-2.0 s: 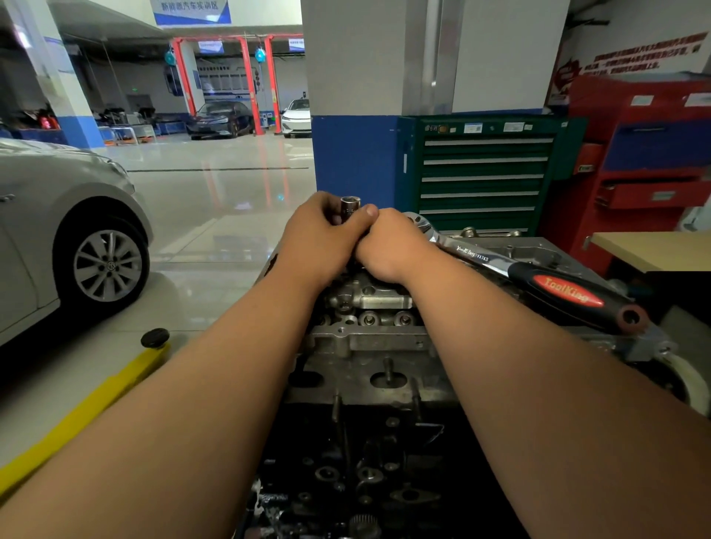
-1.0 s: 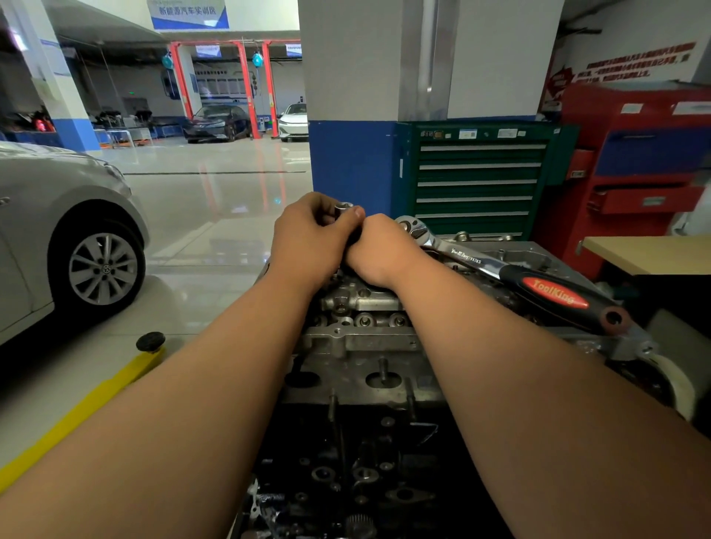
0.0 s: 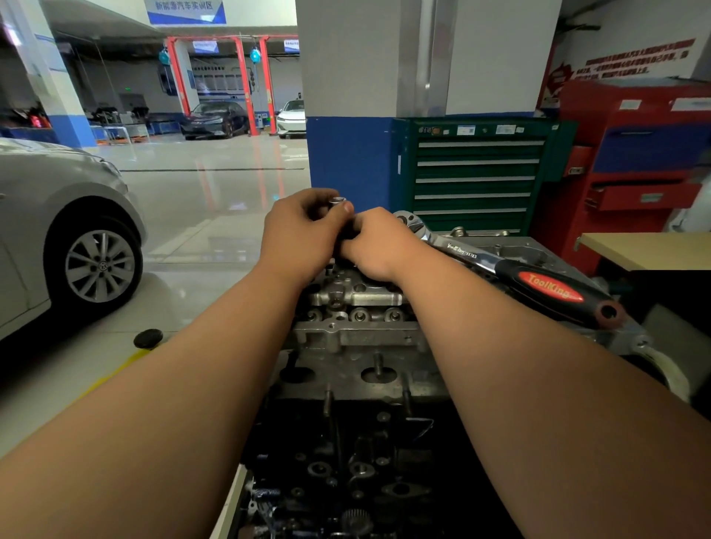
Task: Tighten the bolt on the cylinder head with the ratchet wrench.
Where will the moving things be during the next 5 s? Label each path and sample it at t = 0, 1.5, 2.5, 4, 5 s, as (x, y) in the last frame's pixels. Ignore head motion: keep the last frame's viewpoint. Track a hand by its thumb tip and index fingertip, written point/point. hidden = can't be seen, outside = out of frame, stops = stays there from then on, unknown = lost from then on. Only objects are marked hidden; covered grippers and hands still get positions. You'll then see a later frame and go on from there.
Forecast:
left hand: (347, 203)/(341, 193) (355, 201)/(343, 203) (354, 197)/(341, 194) (343, 199)/(344, 204) (351, 205)/(342, 216)

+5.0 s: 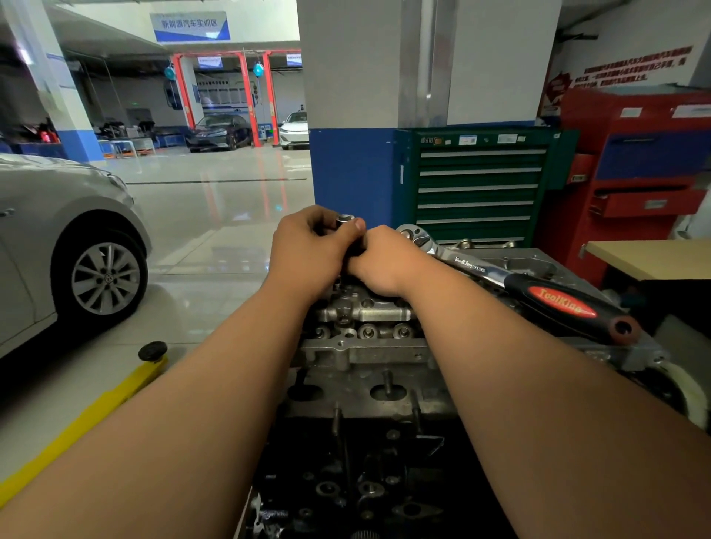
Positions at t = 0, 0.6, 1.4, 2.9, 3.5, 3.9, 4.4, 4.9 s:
left hand: (358, 219)/(348, 230) (346, 206)/(355, 214) (323, 196)/(338, 226) (353, 219)/(349, 227) (350, 211)/(347, 225) (356, 213)/(344, 224) (349, 193)/(361, 212) (359, 206)/(360, 226)
right hand: (348, 262)/(351, 274) (345, 240)/(330, 238) (336, 241)/(353, 256) (350, 248)/(337, 251) (348, 247)/(343, 261) (345, 251)/(336, 256) (385, 220)/(369, 215) (378, 220)/(365, 225)

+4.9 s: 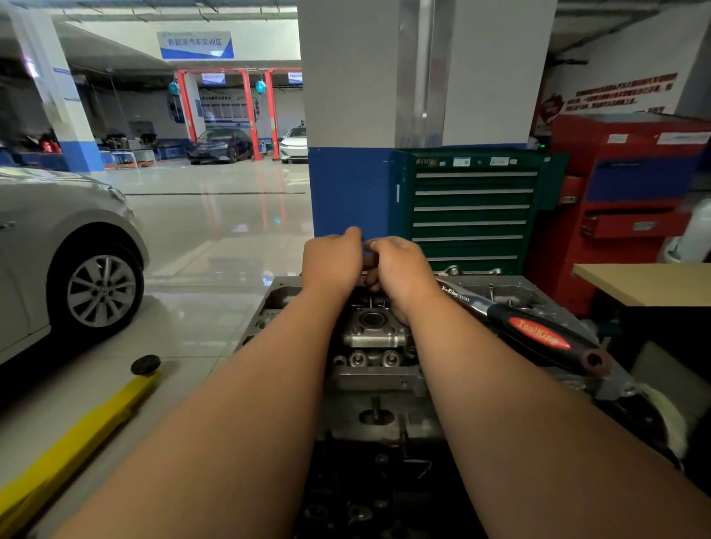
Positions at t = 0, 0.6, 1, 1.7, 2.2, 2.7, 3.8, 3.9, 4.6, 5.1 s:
chrome socket extension bar: hidden hidden (325, 312) (323, 256) (341, 263) (341, 272) (333, 269) stops
left hand: (352, 235)/(352, 255) (355, 168)/(343, 193) (348, 220)/(326, 258) (347, 235)/(342, 257) (344, 265)/(346, 283) (359, 277)/(336, 281) (340, 268)/(337, 252) (350, 272)/(344, 281) (344, 268)/(339, 242) (351, 275)/(342, 273)
right hand: (371, 249)/(358, 253) (363, 254)/(345, 256) (338, 288)/(331, 302) (328, 327)/(327, 327) (322, 329)/(318, 318) (321, 325)/(312, 305) (323, 324)/(328, 318) (322, 321)/(321, 309) stops

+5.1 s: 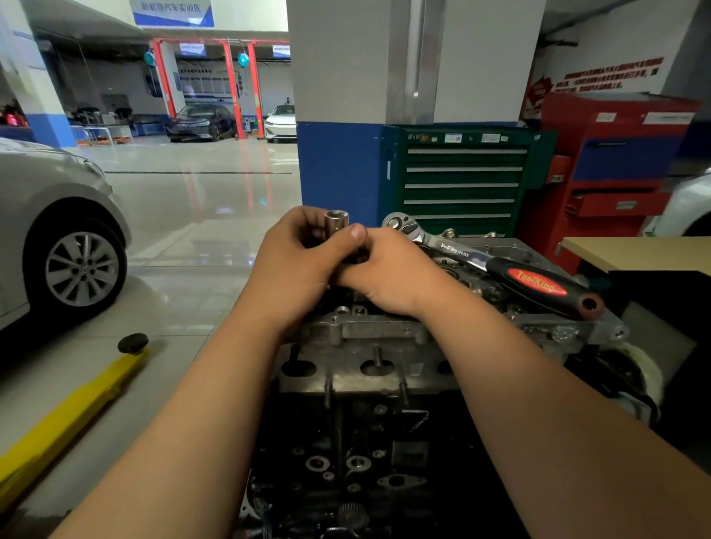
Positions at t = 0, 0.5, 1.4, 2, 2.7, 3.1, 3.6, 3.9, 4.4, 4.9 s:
chrome socket extension bar: (337, 224) (341, 218) (337, 221) (333, 221) (330, 223) (335, 221) (339, 241) (338, 225) stops
left hand: (354, 224)/(345, 222) (348, 221)/(346, 230) (349, 217)/(351, 209) (341, 216)/(343, 216) (342, 216)/(332, 204) (347, 221)/(347, 226) (338, 216)/(346, 207) (344, 222)/(345, 227) (344, 221)/(352, 231) (351, 223)/(345, 232)
right hand: (323, 271)/(319, 260) (327, 270)/(319, 259) (325, 269)/(328, 265) (328, 271)/(322, 267) (324, 269)/(320, 260) (324, 275)/(318, 271) (326, 273)/(323, 271) (323, 273)/(316, 263) (325, 275)/(328, 280) (321, 274)/(329, 276)

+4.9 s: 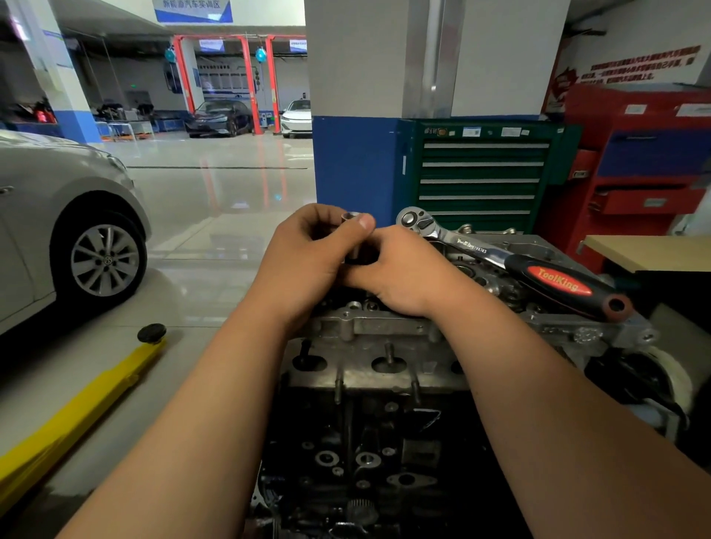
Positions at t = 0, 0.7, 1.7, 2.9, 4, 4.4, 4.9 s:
left hand: (365, 216)/(358, 226) (349, 212)/(350, 199) (365, 219)/(358, 221) (358, 218)/(358, 231) (350, 214)/(359, 214) (372, 198)/(363, 231) (386, 205)/(368, 232)
right hand: (333, 268)/(341, 271) (335, 272)/(343, 277) (334, 273)/(331, 264) (339, 275)/(336, 268) (376, 260)/(363, 274) (398, 243)/(373, 237) (372, 265)/(373, 250)

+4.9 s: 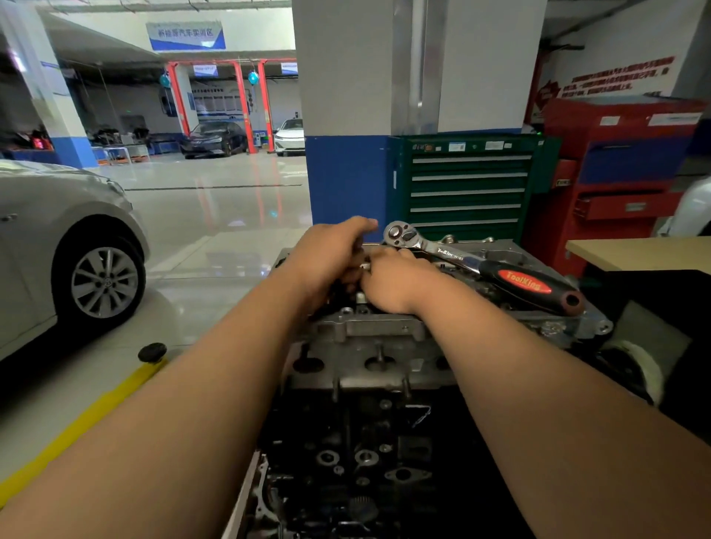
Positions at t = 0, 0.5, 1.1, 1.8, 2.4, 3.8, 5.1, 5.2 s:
left hand: (371, 222)/(356, 246) (374, 227)/(363, 235) (370, 221)/(360, 240) (358, 226)/(333, 232) (354, 235)/(329, 247) (364, 214)/(366, 244) (368, 238)/(350, 251) (365, 235)/(350, 249)

